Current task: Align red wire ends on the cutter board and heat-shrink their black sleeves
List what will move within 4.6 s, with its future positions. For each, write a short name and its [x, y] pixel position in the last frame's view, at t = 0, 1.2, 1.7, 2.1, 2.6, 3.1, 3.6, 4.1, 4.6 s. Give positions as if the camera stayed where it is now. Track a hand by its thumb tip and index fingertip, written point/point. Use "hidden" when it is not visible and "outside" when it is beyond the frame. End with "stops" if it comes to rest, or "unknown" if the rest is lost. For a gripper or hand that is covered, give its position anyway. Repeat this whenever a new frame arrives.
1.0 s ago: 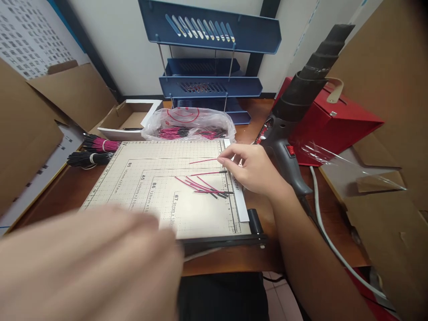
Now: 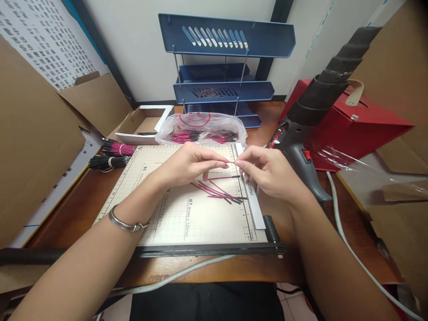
red wire with black sleeve: [227, 162] [229, 160] [222, 174] [223, 168] [224, 164] [225, 166] stops
left hand: [224, 165]/[230, 166] [225, 162]/[228, 162] [218, 166]/[218, 171] [220, 170]/[222, 171] [221, 166]/[221, 169] [223, 166]/[222, 171] [222, 168]/[224, 171] [219, 168]/[221, 170] [223, 170]/[224, 172]
right hand: [234, 163]/[237, 169] [239, 161]/[240, 167] [234, 172]/[232, 175] [232, 167]/[228, 170] [232, 167]/[229, 166] [233, 167]/[233, 171] [235, 167]/[235, 171] [233, 170]/[232, 172] [231, 170]/[228, 172]

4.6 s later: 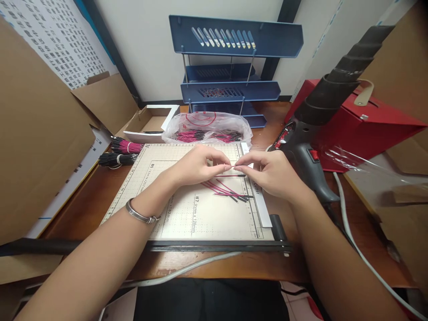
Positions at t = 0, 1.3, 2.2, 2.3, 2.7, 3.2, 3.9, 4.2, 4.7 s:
red wire with black sleeve: [231, 167] [224, 173] [229, 174] stops
left hand: [230, 167]/[231, 170] [227, 159]/[228, 167] [228, 177]/[224, 177] [228, 177]/[224, 177] [227, 175]/[225, 175] [229, 173]/[228, 174] [230, 173]/[229, 174] [232, 168]/[229, 169] [232, 166]/[229, 171]
right hand: [238, 168]/[235, 170] [238, 173]/[236, 175] [243, 173]/[241, 176] [243, 174]/[242, 177] [244, 173]/[241, 176] [244, 172]/[241, 175] [249, 174]/[240, 175] [243, 185]/[239, 189] [246, 186]/[245, 192]

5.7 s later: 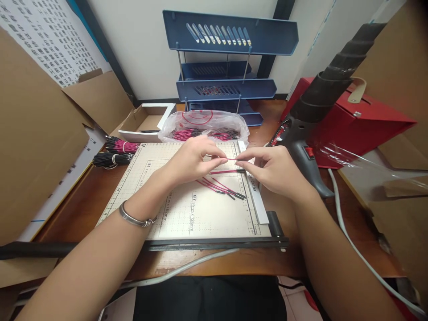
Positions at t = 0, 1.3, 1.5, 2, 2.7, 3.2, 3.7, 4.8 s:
left hand: [227, 160]/[226, 163] [226, 159]/[225, 162] [227, 160]/[225, 163] [231, 163]/[229, 168] [231, 167]/[220, 176] [224, 163]/[224, 168] [224, 164]/[222, 170] [221, 156]/[222, 159]
right hand: [239, 163]/[234, 163] [240, 163]/[233, 164] [239, 164]/[234, 165] [235, 165]/[234, 170] [237, 168]/[239, 176] [242, 165]/[245, 173] [241, 166]/[245, 174] [242, 159]/[242, 163]

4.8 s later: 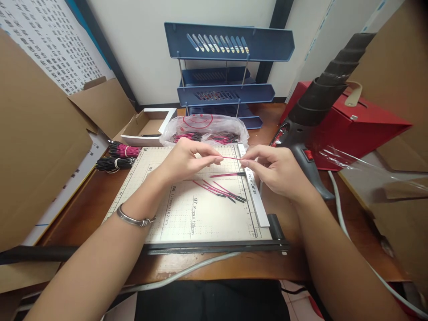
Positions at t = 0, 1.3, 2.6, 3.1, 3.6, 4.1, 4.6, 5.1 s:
red wire with black sleeve: [229, 158] [227, 174] stops
red wire with black sleeve: [227, 191] [227, 191] [227, 191] [227, 191] [227, 191] [227, 191] [229, 185] [229, 180]
left hand: [222, 160]/[223, 163] [220, 159]/[215, 166] [221, 177]/[221, 177] [222, 176]/[222, 178] [222, 175]/[222, 177] [226, 179]/[226, 181] [223, 183]/[224, 188] [222, 180]/[222, 184]
right hand: [242, 162]/[242, 167] [239, 172]/[240, 175] [244, 177]/[241, 177] [244, 175]/[242, 177] [243, 174]/[240, 177] [241, 194]/[239, 198] [242, 184]/[241, 188] [244, 178]/[245, 183]

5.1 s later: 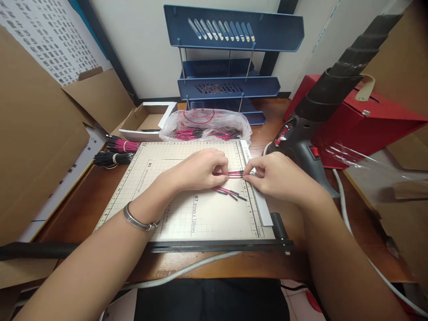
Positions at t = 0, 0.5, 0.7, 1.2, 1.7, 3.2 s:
red wire with black sleeve: [225, 189] [225, 189] [225, 189] [228, 189] [230, 188] [231, 179]
right hand: [246, 176]/[247, 181] [248, 176]/[246, 179] [243, 186]/[242, 189] [245, 188]/[241, 193] [242, 185]/[239, 190] [244, 178]/[240, 182]

